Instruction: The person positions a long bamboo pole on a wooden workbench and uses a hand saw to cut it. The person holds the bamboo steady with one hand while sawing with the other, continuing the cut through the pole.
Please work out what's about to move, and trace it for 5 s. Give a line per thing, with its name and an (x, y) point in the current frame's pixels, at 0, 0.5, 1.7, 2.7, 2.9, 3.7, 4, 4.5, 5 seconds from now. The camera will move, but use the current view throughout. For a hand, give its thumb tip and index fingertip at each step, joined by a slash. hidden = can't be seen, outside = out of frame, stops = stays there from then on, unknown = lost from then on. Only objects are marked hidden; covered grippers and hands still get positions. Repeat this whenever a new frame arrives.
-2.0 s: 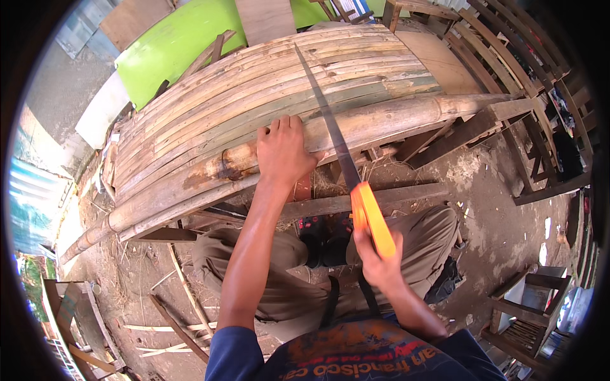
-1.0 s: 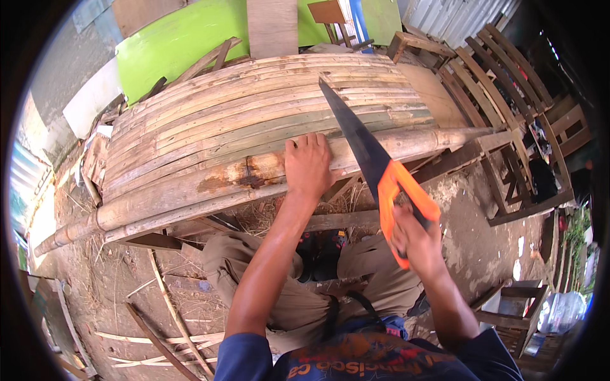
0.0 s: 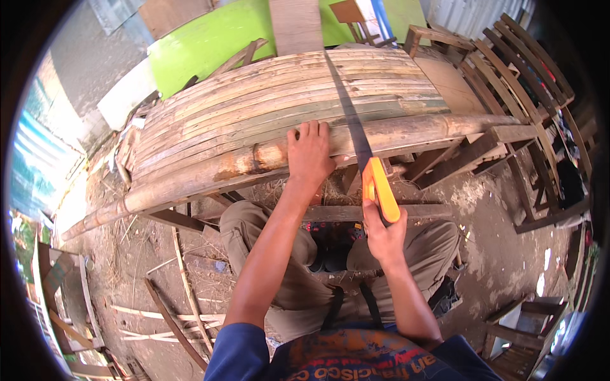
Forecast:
hand saw with orange handle: (362, 148) (365, 142) (357, 148) (362, 162) (373, 206) (356, 157) (364, 183) (365, 184) (366, 189)
long bamboo pole: (286, 154) (288, 148) (312, 137) (291, 150) (294, 150) (298, 147) (298, 147) (292, 148) (288, 149)
left hand: (346, 155)/(327, 126) (337, 147)/(325, 123) (318, 119)/(305, 126) (330, 120)/(322, 129) (333, 122)/(327, 132) (325, 119)/(317, 132) stops
right hand: (368, 198)/(368, 211) (365, 193)/(367, 211) (365, 199)/(366, 210) (357, 227)/(365, 234) (364, 275)/(375, 283) (357, 224)/(364, 236) (366, 247)/(372, 259) (367, 249)/(373, 262) (369, 254)/(374, 263)

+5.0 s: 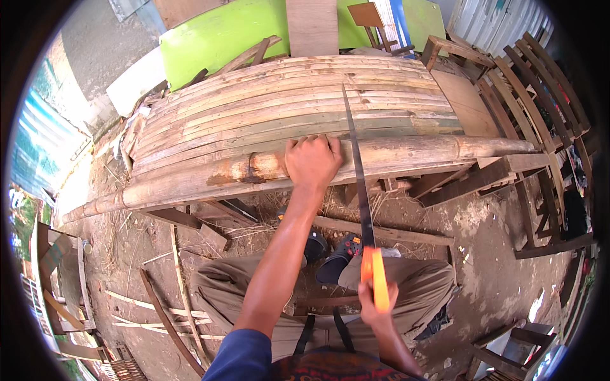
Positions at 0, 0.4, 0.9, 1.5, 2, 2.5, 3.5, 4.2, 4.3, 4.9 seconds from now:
hand saw with orange handle: (365, 211) (372, 227) (376, 227) (374, 219) (373, 220) (368, 219) (369, 233) (361, 178) (361, 203) (366, 230)
long bamboo pole: (288, 163) (290, 163) (295, 165) (295, 164) (305, 161) (304, 158) (295, 156) (295, 159) (293, 156) (294, 153)
left hand: (334, 138)/(324, 146) (332, 139)/(325, 151) (332, 143)/(327, 152) (330, 141)/(326, 152) (329, 139)/(324, 150) (330, 133)/(320, 146) (326, 129)/(317, 145) (329, 129)/(322, 144) (330, 128)/(324, 144) (327, 123)/(321, 141)
right hand: (360, 279)/(364, 288) (365, 303)/(366, 310) (370, 298)/(371, 305) (368, 291)/(369, 298) (368, 288)/(370, 299) (362, 291)/(366, 300) (363, 299)/(364, 305) (351, 246)/(357, 261) (351, 274)/(358, 285) (356, 304)/(360, 308)

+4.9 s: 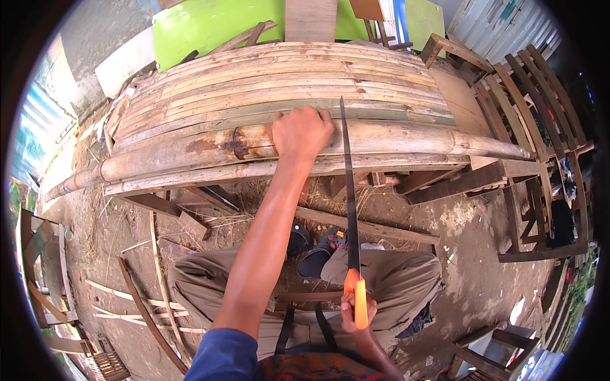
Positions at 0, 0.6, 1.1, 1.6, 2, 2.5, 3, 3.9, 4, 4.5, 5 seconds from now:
hand saw with orange handle: (353, 224) (358, 228) (352, 231) (353, 228) (350, 195) (352, 202) (353, 200) (351, 153) (354, 154) (354, 194) (357, 162)
right hand: (341, 302)/(345, 305) (348, 305)/(357, 312) (342, 306)/(346, 310) (342, 301)/(345, 308) (337, 273)/(342, 283) (340, 280)/(346, 289) (345, 280)/(348, 290) (340, 225)/(344, 241) (346, 221)/(349, 238) (346, 267)/(354, 280) (351, 234)/(353, 248)

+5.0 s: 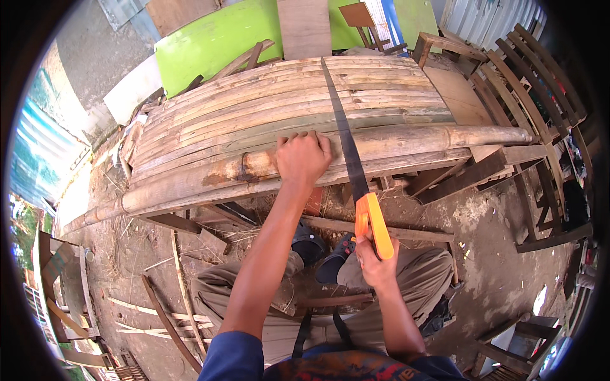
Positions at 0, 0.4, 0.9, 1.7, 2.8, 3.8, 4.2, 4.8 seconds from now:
hand saw with orange handle: (356, 171) (358, 203) (350, 176) (360, 193) (360, 240) (355, 203) (364, 233) (357, 203)
right hand: (356, 238)/(359, 251) (354, 275)/(362, 287) (350, 248)/(355, 264) (353, 260)/(359, 272) (357, 304)/(359, 305) (346, 268)/(348, 269) (362, 300)/(362, 300) (357, 273)/(359, 277)

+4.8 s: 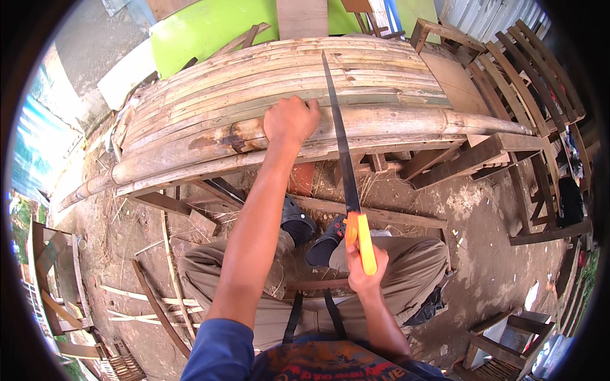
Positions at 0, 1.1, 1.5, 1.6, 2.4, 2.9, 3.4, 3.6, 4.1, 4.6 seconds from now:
hand saw with orange handle: (348, 177) (341, 188) (351, 186) (345, 173) (354, 216) (353, 223) (354, 224) (340, 175) (352, 210) (350, 198)
right hand: (347, 251)/(350, 256) (333, 265)/(342, 272) (345, 265)/(351, 273) (341, 248)/(348, 259) (352, 289)/(357, 295) (351, 299)/(355, 302) (350, 301)/(353, 303) (344, 254)/(348, 263) (353, 292)/(358, 298) (348, 281)/(355, 291)

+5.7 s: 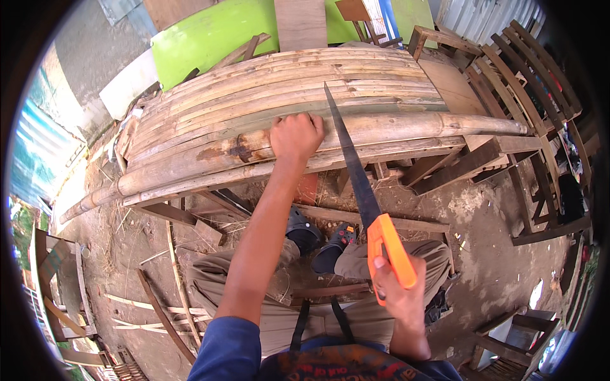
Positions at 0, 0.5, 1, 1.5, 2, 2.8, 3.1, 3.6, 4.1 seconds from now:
hand saw with orange handle: (367, 200) (349, 180) (353, 184) (351, 196) (356, 202) (349, 173) (360, 218) (352, 203) (349, 168)
left hand: (313, 113)/(303, 127) (314, 113)/(302, 125) (314, 114)/(306, 129) (317, 120)/(307, 131) (317, 120)/(305, 134) (319, 125)/(308, 135) (318, 125)/(307, 135) stops
right hand: (371, 261)/(376, 275) (353, 246)/(356, 258) (347, 257)/(355, 268) (340, 280)/(349, 273) (354, 276)/(357, 277) (340, 241)/(345, 250) (357, 291)/(359, 295) (351, 273)/(354, 280) (350, 237)/(352, 249)

